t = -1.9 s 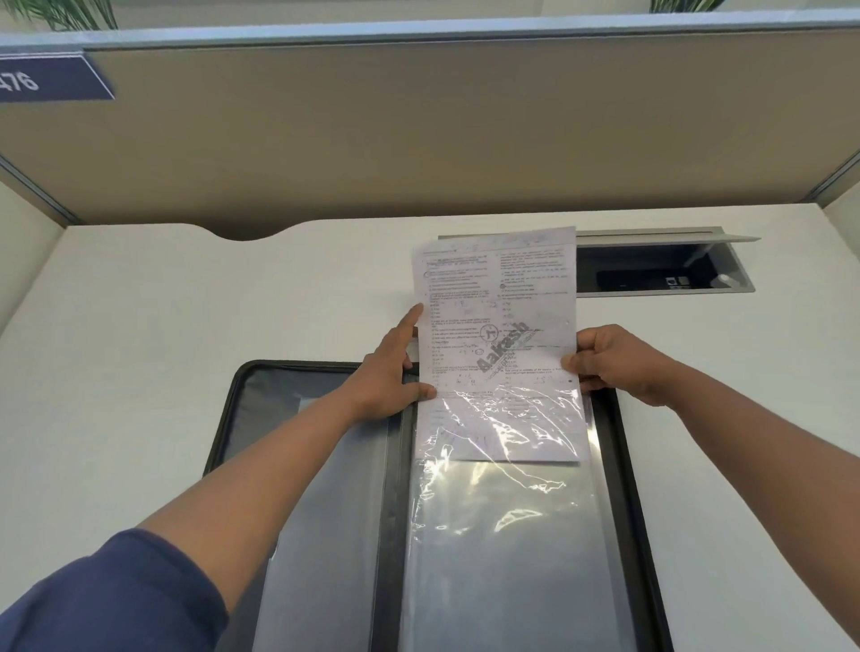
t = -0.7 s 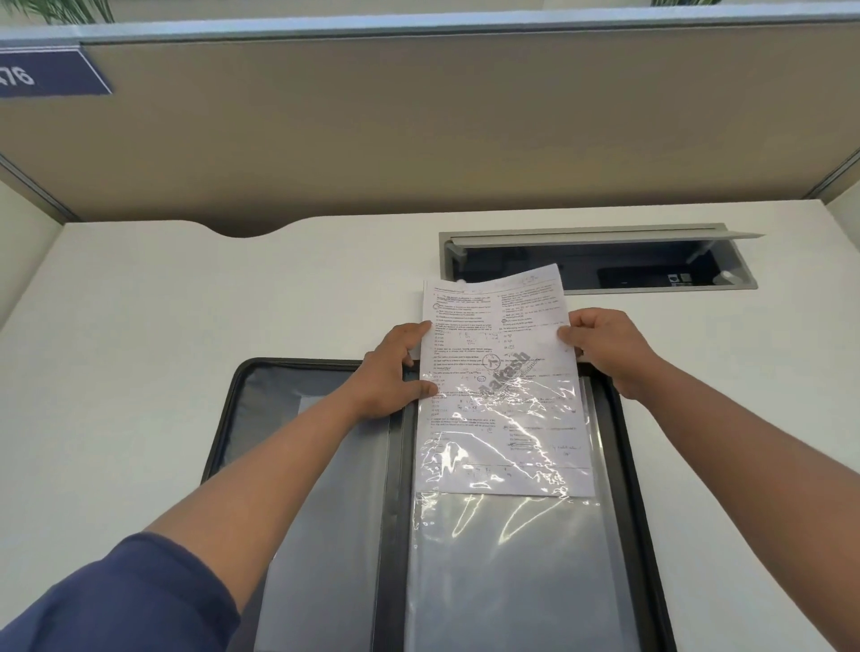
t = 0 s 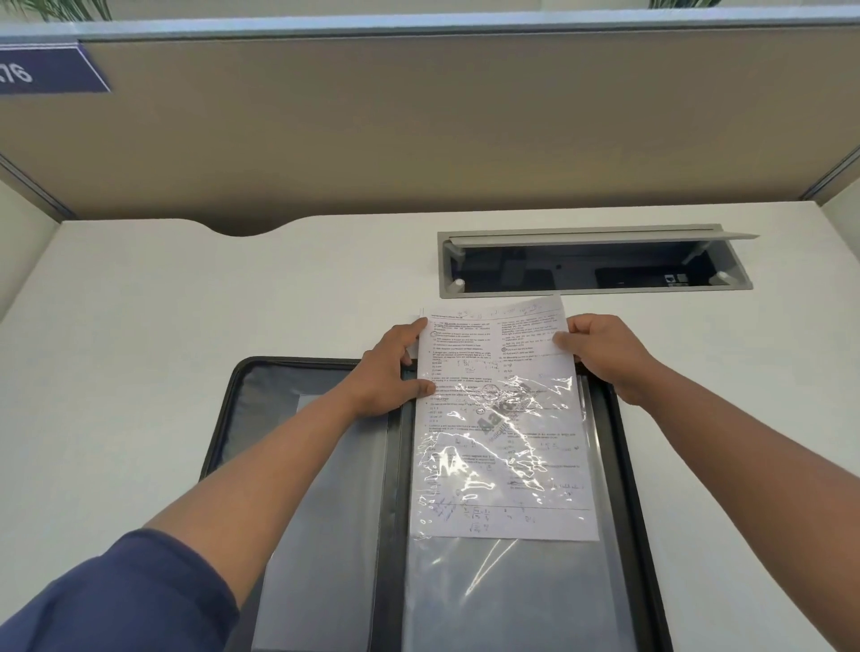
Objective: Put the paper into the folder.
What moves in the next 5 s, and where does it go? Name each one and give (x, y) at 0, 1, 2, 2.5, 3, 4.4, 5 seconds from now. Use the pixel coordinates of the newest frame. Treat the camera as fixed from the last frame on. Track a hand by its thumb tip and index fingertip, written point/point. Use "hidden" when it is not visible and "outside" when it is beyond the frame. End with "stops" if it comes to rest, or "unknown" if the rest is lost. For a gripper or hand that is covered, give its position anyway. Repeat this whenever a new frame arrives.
printed sheet of paper: (501, 414) (503, 458) (506, 506) (500, 523) (504, 532) (513, 544) (513, 544)
left hand: (433, 389)/(423, 320) (453, 390)/(445, 333) (461, 419)/(449, 373) (459, 417)/(447, 379) (459, 414)/(450, 377) (451, 651)/(429, 538) (267, 565)/(214, 538)
right hand: (554, 335)/(546, 343) (556, 349)/(543, 347) (526, 421)/(523, 370) (532, 396)/(531, 390) (535, 393)/(528, 397) (572, 616)/(601, 547) (558, 607)/(595, 534)

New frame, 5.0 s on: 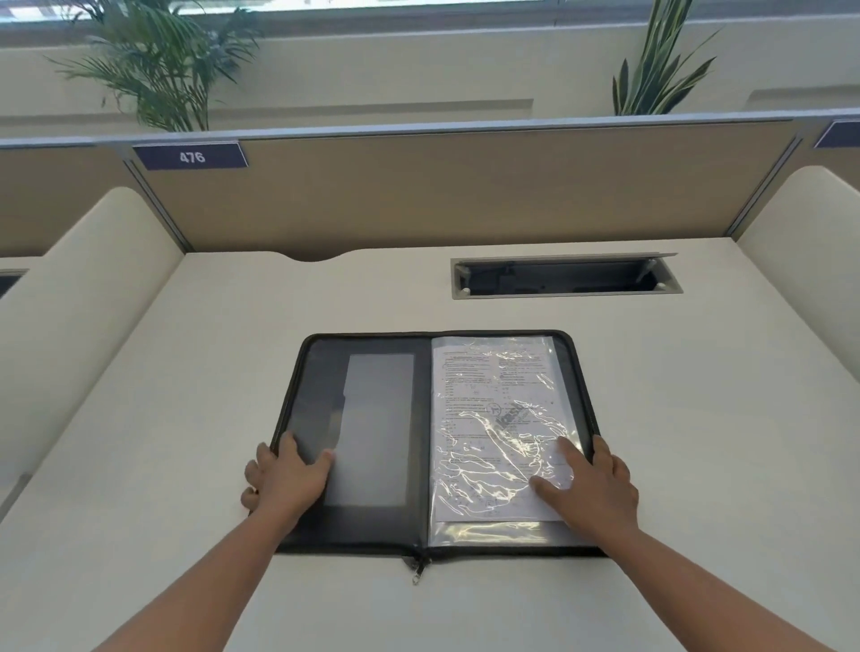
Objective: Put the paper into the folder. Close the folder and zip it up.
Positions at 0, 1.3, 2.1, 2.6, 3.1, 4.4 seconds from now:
dark blue zippered folder: (425, 438) (521, 415) (498, 421) (499, 415) stops
left hand: (331, 451)/(293, 440) (513, 444)/(506, 413) (445, 510)/(434, 463) (387, 538)/(416, 484) (415, 556)/(414, 492) (393, 524)/(413, 480)
right hand: (534, 478)/(562, 439) (590, 424)/(569, 395) (562, 478)/(577, 442) (505, 518)/(509, 523) (426, 576)/(450, 572) (539, 533)/(549, 556)

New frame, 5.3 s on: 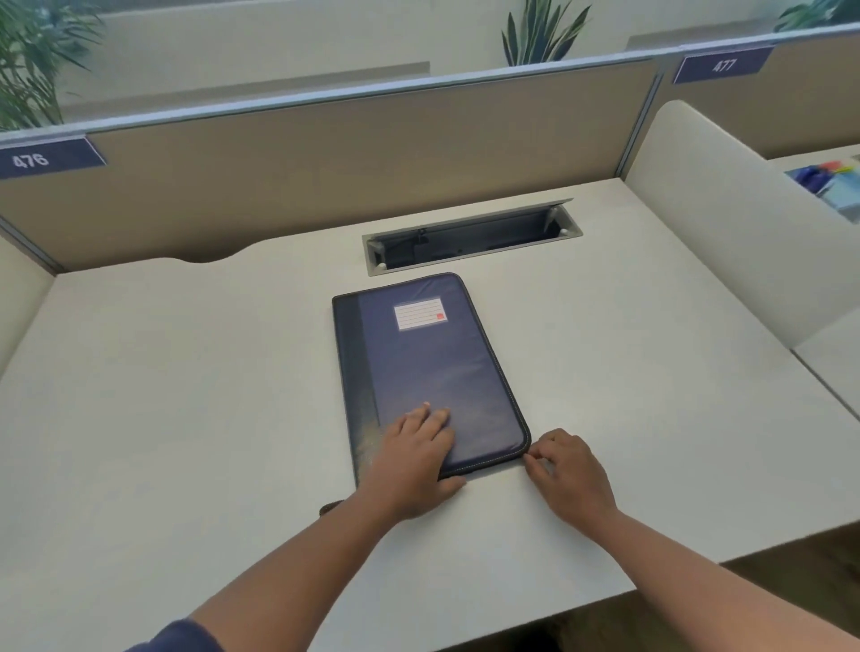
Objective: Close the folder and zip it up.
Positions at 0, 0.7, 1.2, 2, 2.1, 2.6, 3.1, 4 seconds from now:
left hand: (460, 476)/(448, 432) (458, 479)/(447, 467) (479, 458)/(449, 443) (502, 357)/(502, 357) (497, 347)/(504, 349) (458, 277)/(458, 281) (456, 280)/(451, 280) (342, 290)/(333, 284)
right hand: (531, 457)/(532, 467) (520, 387)/(524, 394) (515, 378)/(519, 388) (506, 397)/(520, 401) (506, 400)/(524, 402) (506, 407)/(526, 403) (462, 305)/(475, 314) (464, 310)/(478, 313)

